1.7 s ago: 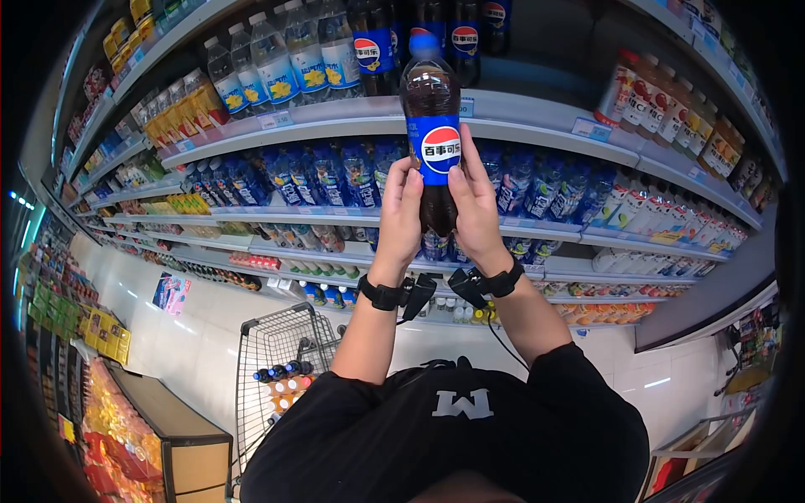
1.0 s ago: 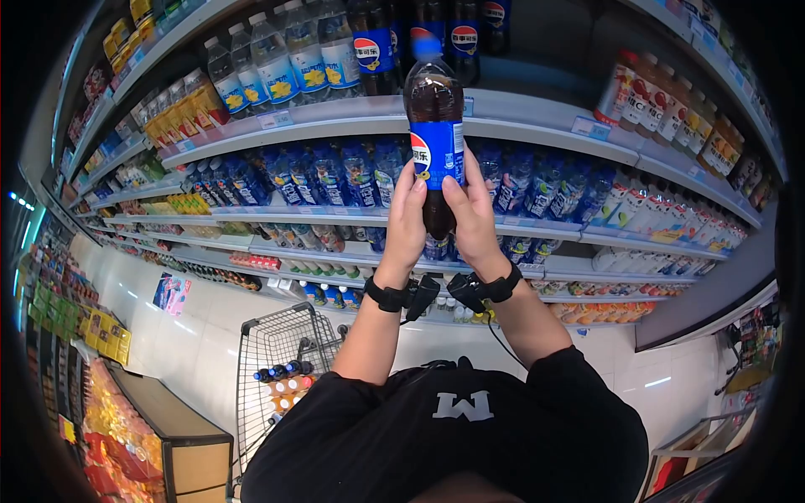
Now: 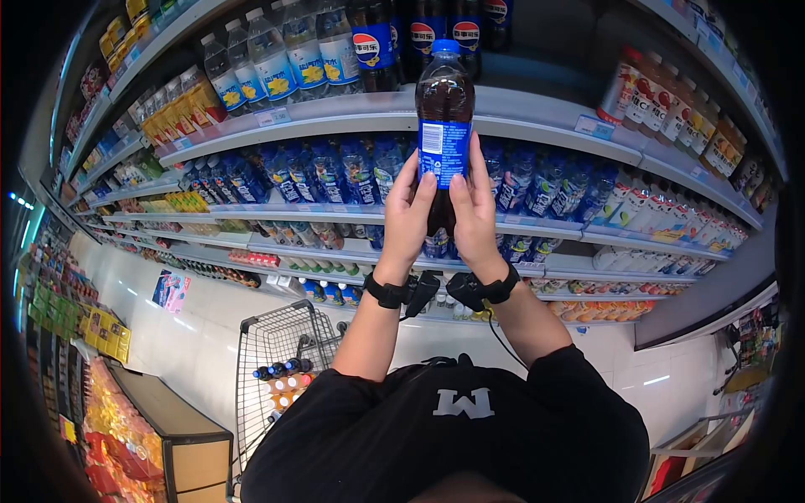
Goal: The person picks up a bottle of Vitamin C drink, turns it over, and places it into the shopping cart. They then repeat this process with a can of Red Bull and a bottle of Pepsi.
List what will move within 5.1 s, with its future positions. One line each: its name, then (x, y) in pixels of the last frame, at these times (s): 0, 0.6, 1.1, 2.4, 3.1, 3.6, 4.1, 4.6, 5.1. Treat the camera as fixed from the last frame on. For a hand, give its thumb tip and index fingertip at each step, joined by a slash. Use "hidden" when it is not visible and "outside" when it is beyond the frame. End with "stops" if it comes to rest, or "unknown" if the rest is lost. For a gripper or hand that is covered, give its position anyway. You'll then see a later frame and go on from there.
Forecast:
Pepsi bottle with blue cap and label: (444, 142) (457, 146) (452, 146) (455, 167) (415, 200) (275, 311) (218, 345) (250, 353) (286, 361)
left hand: (427, 172)/(426, 151) (455, 179)/(434, 140) (442, 181)/(424, 145) (441, 211)/(422, 167) (412, 236)/(388, 204) (263, 311)/(277, 320) (230, 353)/(222, 350) (265, 362)/(250, 360) (291, 368)/(290, 367)
right hand: (458, 176)/(472, 134) (482, 167)/(471, 149) (484, 165)/(466, 145) (465, 201)/(461, 161) (431, 221)/(431, 181) (270, 294)/(285, 305) (226, 344)/(223, 330) (260, 359)/(245, 352) (293, 359)/(278, 361)

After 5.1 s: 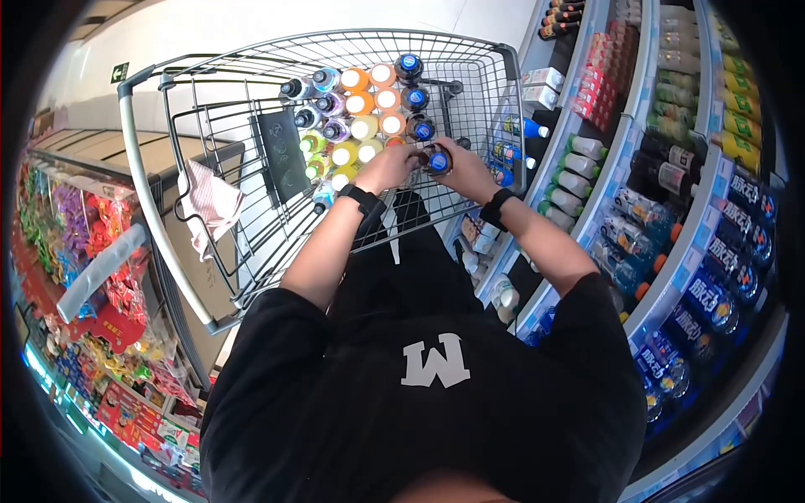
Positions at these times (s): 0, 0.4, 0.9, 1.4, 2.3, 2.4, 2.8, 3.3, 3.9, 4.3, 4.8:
Pepsi bottle with blue cap and label: (434, 160) (429, 152) (426, 148) (422, 153) (426, 152) (426, 154) (419, 154) (417, 145) stops
left hand: (419, 160)/(420, 150) (440, 152)/(423, 142) (437, 150)/(423, 138) (436, 153)/(418, 139) (432, 156)/(421, 139) (430, 158)/(421, 140) (426, 158)/(413, 139) (441, 149)/(452, 163) (440, 185)/(457, 205) (517, 271)/(520, 280) (518, 412)/(515, 400)
right hand: (435, 173)/(436, 140) (437, 160)/(428, 136) (431, 157)/(424, 131) (430, 159)/(423, 133) (423, 128)/(416, 114) (421, 129)/(415, 117) (420, 127)/(413, 113) (449, 62)/(445, 53) (457, 77)/(452, 64) (606, 183)/(607, 168) (610, 433)/(619, 427)

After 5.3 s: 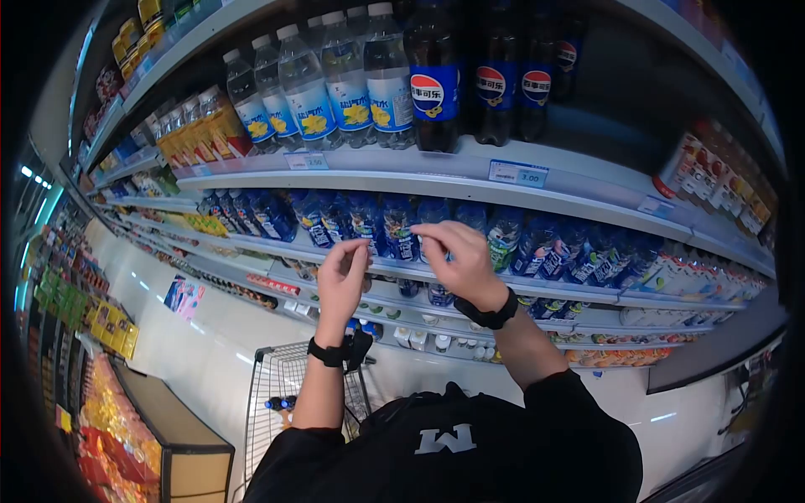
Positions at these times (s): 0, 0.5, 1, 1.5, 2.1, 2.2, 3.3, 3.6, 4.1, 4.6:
Pepsi bottle with blue cap and label: (434, 86) (437, 81) (442, 76) (447, 83) (423, 198) (419, 208) (412, 200) (413, 197) (416, 197) (433, 202)
left hand: (365, 248)/(368, 241) (412, 105)/(406, 83) (419, 103)/(409, 89) (424, 118)/(408, 84) (407, 237)/(395, 195) (401, 244)/(392, 206) (411, 259)/(384, 215) (395, 248)/(392, 215) (391, 240)/(390, 224) (404, 246)/(404, 225)
right hand: (429, 238)/(419, 229) (446, 93)/(470, 66) (429, 106)/(461, 76) (436, 122)/(464, 79) (418, 240)/(437, 197) (414, 248)/(430, 207) (418, 245)/(430, 200) (412, 244)/(417, 209) (425, 240)/(434, 198) (433, 239)/(433, 204)

